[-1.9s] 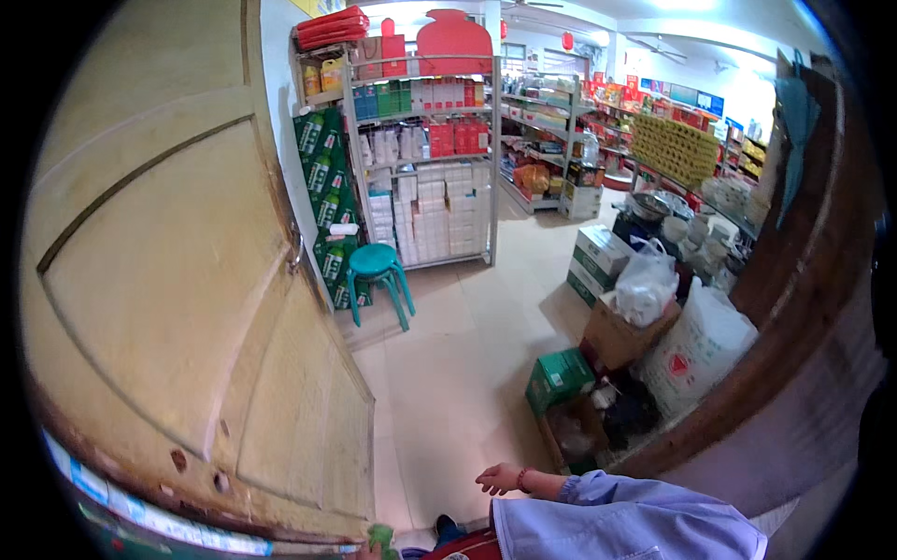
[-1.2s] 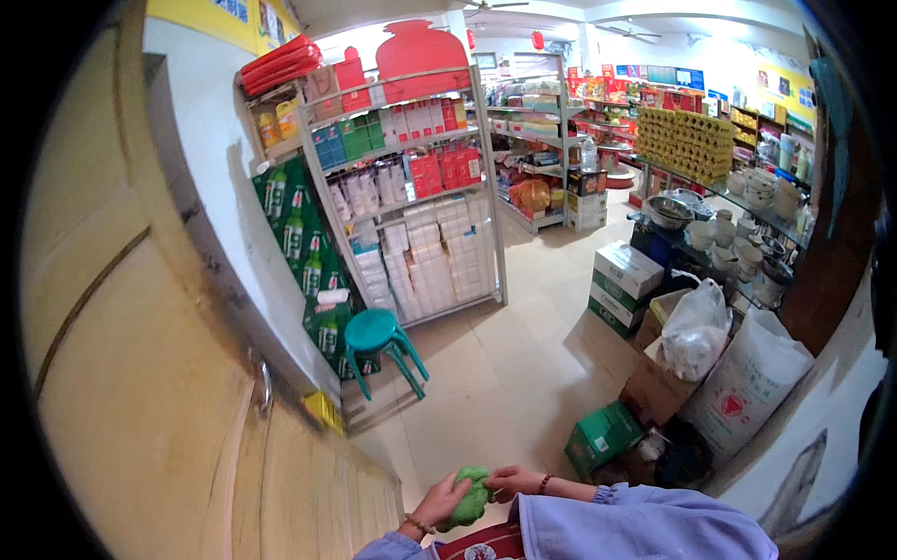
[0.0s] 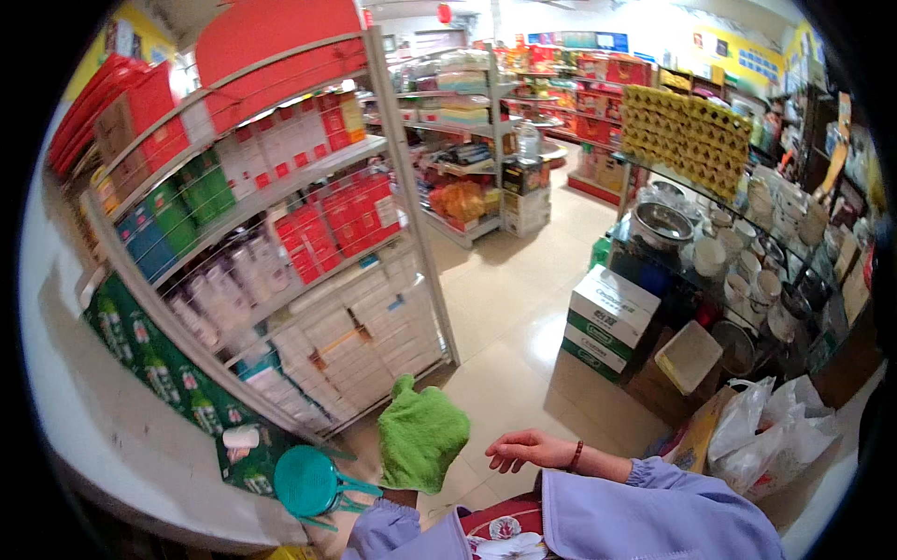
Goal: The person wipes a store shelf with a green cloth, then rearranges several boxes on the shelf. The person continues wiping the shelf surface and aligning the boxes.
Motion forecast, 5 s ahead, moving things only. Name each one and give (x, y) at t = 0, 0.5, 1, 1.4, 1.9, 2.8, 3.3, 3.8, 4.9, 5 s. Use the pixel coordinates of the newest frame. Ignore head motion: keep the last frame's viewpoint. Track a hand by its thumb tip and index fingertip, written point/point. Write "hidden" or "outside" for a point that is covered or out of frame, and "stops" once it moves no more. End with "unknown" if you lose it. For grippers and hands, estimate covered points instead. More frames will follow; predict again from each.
green cloth: (419, 435) (464, 295) (542, 258) (526, 205) (476, 182) (428, 170) (389, 175) (373, 176) (368, 188) (368, 189)
left hand: (421, 430)/(437, 419) (484, 289)/(473, 276) (533, 236)/(533, 220) (476, 219)/(478, 217) (437, 227)/(438, 228) (402, 198)/(401, 199) (356, 179)/(355, 182) (357, 173)/(348, 178) (372, 159)/(356, 174) (372, 161)/(356, 175)
right hand: (500, 450)/(487, 456) (549, 309)/(534, 320) (542, 246)/(529, 247) (526, 198)/(516, 200) (476, 170)/(463, 179) (421, 161)/(415, 170) (379, 170)/(375, 177) (364, 172)/(360, 179) (372, 192)/(364, 195) (372, 192)/(364, 197)

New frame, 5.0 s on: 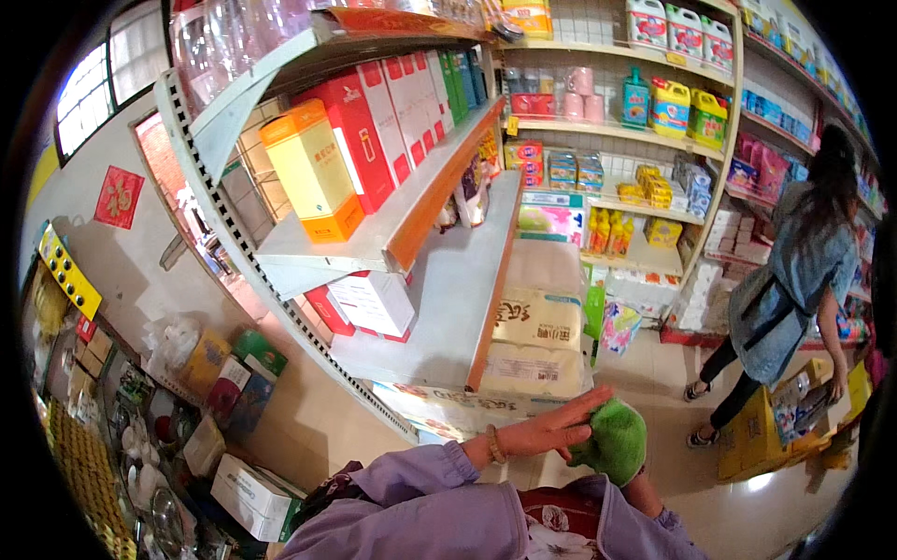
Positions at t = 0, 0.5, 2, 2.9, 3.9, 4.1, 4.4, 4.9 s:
green cloth: (614, 441) (607, 424) (431, 200) (390, 215) (337, 225) (340, 220) (343, 217) (475, 148)
yellow and orange box: (313, 174) (313, 174) (304, 174) (288, 183) (252, 191) stops
red box with bottle outline: (355, 143) (355, 143) (355, 143) (329, 138) (288, 154) (289, 153) (285, 158) (285, 160)
white and red box: (385, 123) (385, 123) (385, 123) (357, 118) (313, 137) (313, 135) (312, 137) (311, 142)
left hand: (587, 435)/(604, 391) (495, 421)/(512, 385) (341, 242)/(293, 199) (318, 242)/(280, 205) (282, 255)/(260, 223) (283, 254)/(274, 244) (278, 254)/(271, 248) (370, 219)/(371, 203)
right hand: (587, 442)/(588, 418) (601, 409)/(593, 400) (405, 199)/(423, 180) (364, 217)/(382, 189) (327, 222)/(339, 195) (325, 212)/(340, 191) (333, 198)/(346, 184) (457, 131)/(458, 121)

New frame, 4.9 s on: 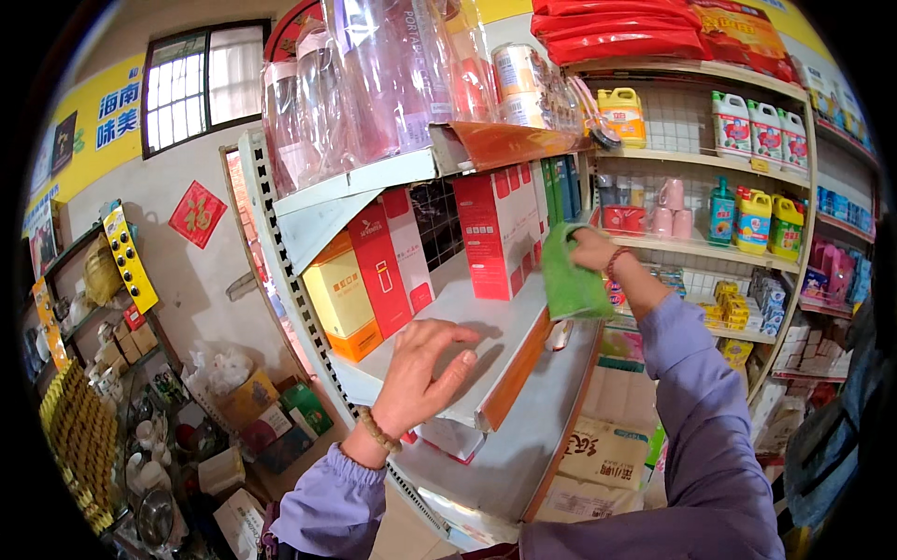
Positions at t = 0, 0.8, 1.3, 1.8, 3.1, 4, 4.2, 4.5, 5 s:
green cloth: (572, 276) (545, 282) (534, 281) (500, 281) (529, 277) (460, 311) (441, 325) (470, 349) (522, 277)
white and red box: (489, 235) (489, 235) (472, 235) (438, 237) (427, 241) stops
white and red box: (519, 224) (519, 224) (505, 217) (471, 216) (446, 227) stops
white and red box: (530, 216) (530, 216) (517, 208) (486, 208) (458, 218) stops
left hand: (465, 361)/(467, 341) (490, 383)/(490, 355) (495, 383)/(494, 358) (499, 387)/(497, 362) (498, 381)/(490, 371) (493, 366)/(489, 339) (475, 370)/(479, 351) (408, 384)/(405, 363) (405, 408)/(361, 376)
right hand: (556, 256)/(557, 242) (527, 289)/(537, 271) (516, 288)/(528, 273) (486, 283)/(494, 273) (505, 266)/(523, 264) (457, 353)/(464, 342) (447, 382)/(436, 372) (456, 360)/(451, 356) (497, 273)/(511, 269)

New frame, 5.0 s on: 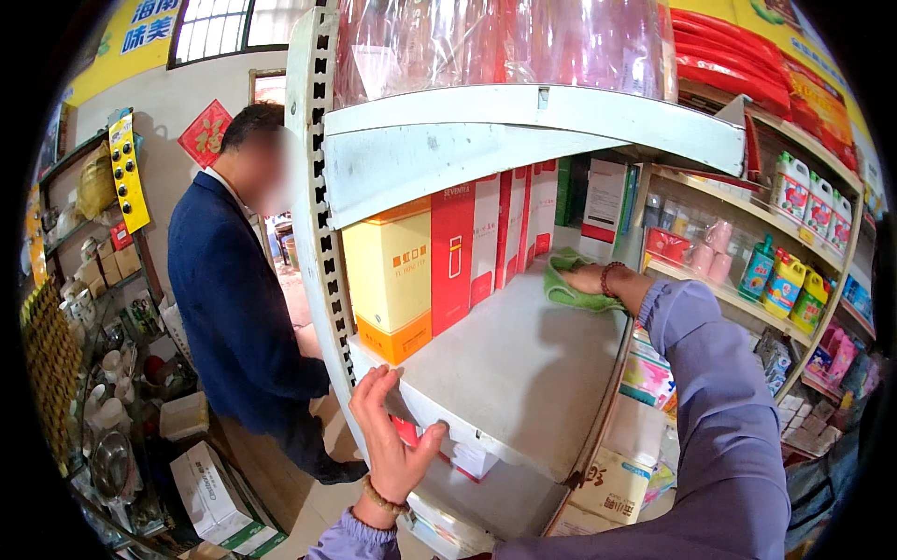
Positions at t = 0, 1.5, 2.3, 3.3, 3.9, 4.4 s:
green cloth: (575, 283) (501, 408) (533, 314) (581, 288) (530, 396) (549, 282)
left hand: (440, 425)/(392, 377) (377, 394)/(370, 375) (467, 427)/(446, 379) (489, 431)/(455, 366) (482, 427)/(440, 362) (483, 436)/(447, 375)
right hand: (552, 273)/(561, 270) (481, 431)/(464, 411) (517, 320)/(519, 301) (568, 284)/(585, 289) (501, 411)/(505, 368) (528, 279)/(529, 267)

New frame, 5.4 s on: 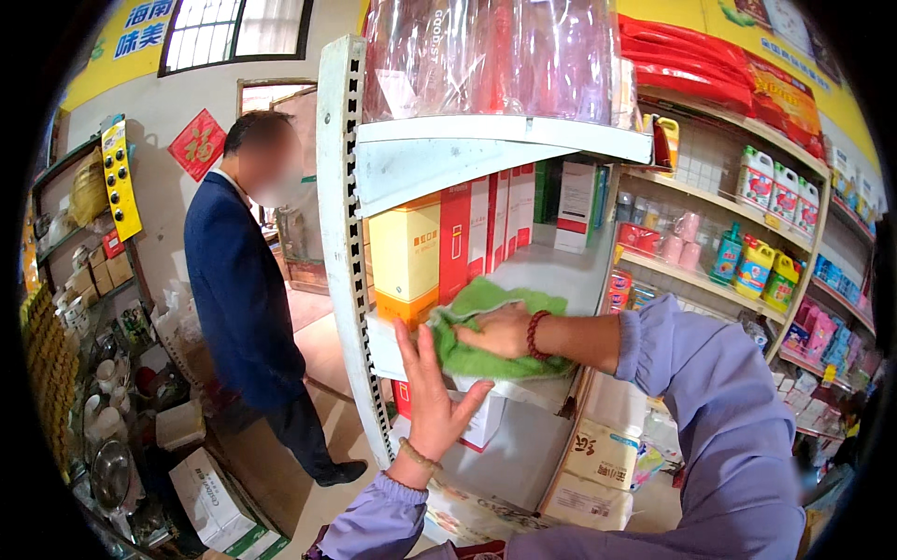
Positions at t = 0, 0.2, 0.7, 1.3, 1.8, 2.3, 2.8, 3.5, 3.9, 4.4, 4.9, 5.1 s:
green cloth: (493, 332) (476, 349) (480, 376) (582, 316) (562, 456) (743, 464) (735, 389) (660, 185) (609, 174) (581, 179) (586, 169) (619, 157)
left hand: (483, 380)/(418, 325) (439, 381)/(389, 327) (437, 423)/(406, 358) (425, 430)/(435, 404) (462, 374)/(472, 348) (540, 346)/(527, 317) (633, 163)/(613, 86) (572, 129)/(545, 91) (573, 133)/(539, 87) (589, 137)/(563, 74) (555, 129)/(546, 72) (555, 122)/(526, 74)
right hand: (449, 335)/(480, 332) (436, 359)/(464, 354) (492, 390)/(462, 379) (573, 329)/(581, 328) (587, 473)/(566, 454) (751, 454)/(742, 443) (750, 373)/(738, 363) (672, 160)/(659, 152) (612, 145)/(598, 134) (585, 138)/(563, 129) (603, 123)/(582, 115) (644, 132)/(631, 112)

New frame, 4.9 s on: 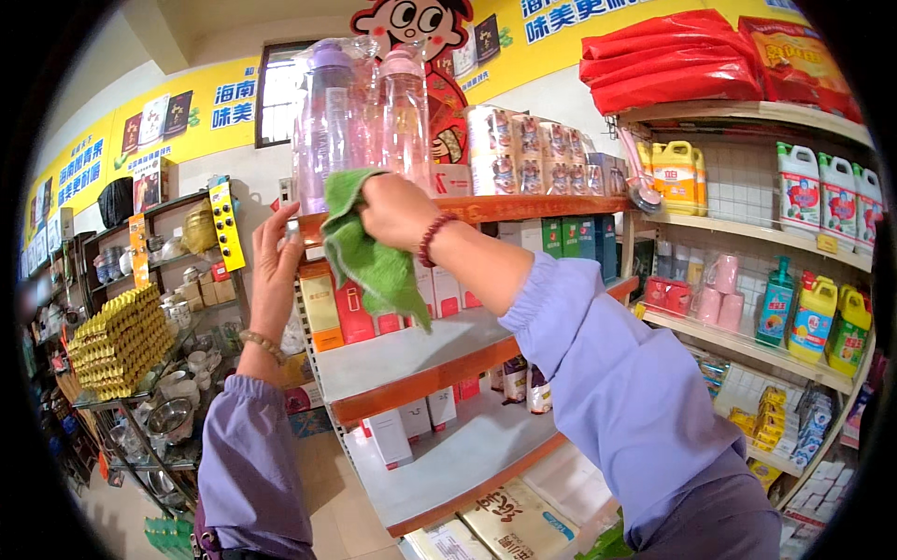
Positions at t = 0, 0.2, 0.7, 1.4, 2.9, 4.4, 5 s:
green cloth: (367, 245) (447, 218) (595, 287) (564, 301) (582, 299) (588, 283) (609, 267)
white box with green side: (521, 272) (521, 272) (521, 272) (507, 267) (486, 257) stops
green box: (552, 238) (552, 238) (552, 238) (541, 262) (517, 260) stops
green box: (570, 238) (570, 238) (570, 238) (565, 248) (542, 255) stops
blue box: (587, 238) (587, 238) (587, 238) (587, 238) (571, 248) (550, 255) (550, 255)
blue box: (605, 245) (605, 245) (605, 245) (605, 245) (600, 242) (576, 244) (573, 249)
left hand: (294, 237)/(291, 205) (287, 236)/(288, 209) (427, 304)/(432, 283) (519, 317)/(489, 317) (506, 299)/(486, 309) (510, 303)/(498, 306) (511, 302)/(499, 306)
right hand: (368, 207)/(368, 203) (478, 182)/(462, 167) (594, 265)/(591, 260) (547, 305)/(559, 290) (575, 282)/(583, 277) (579, 274)/(582, 267) (601, 265)/(604, 267)

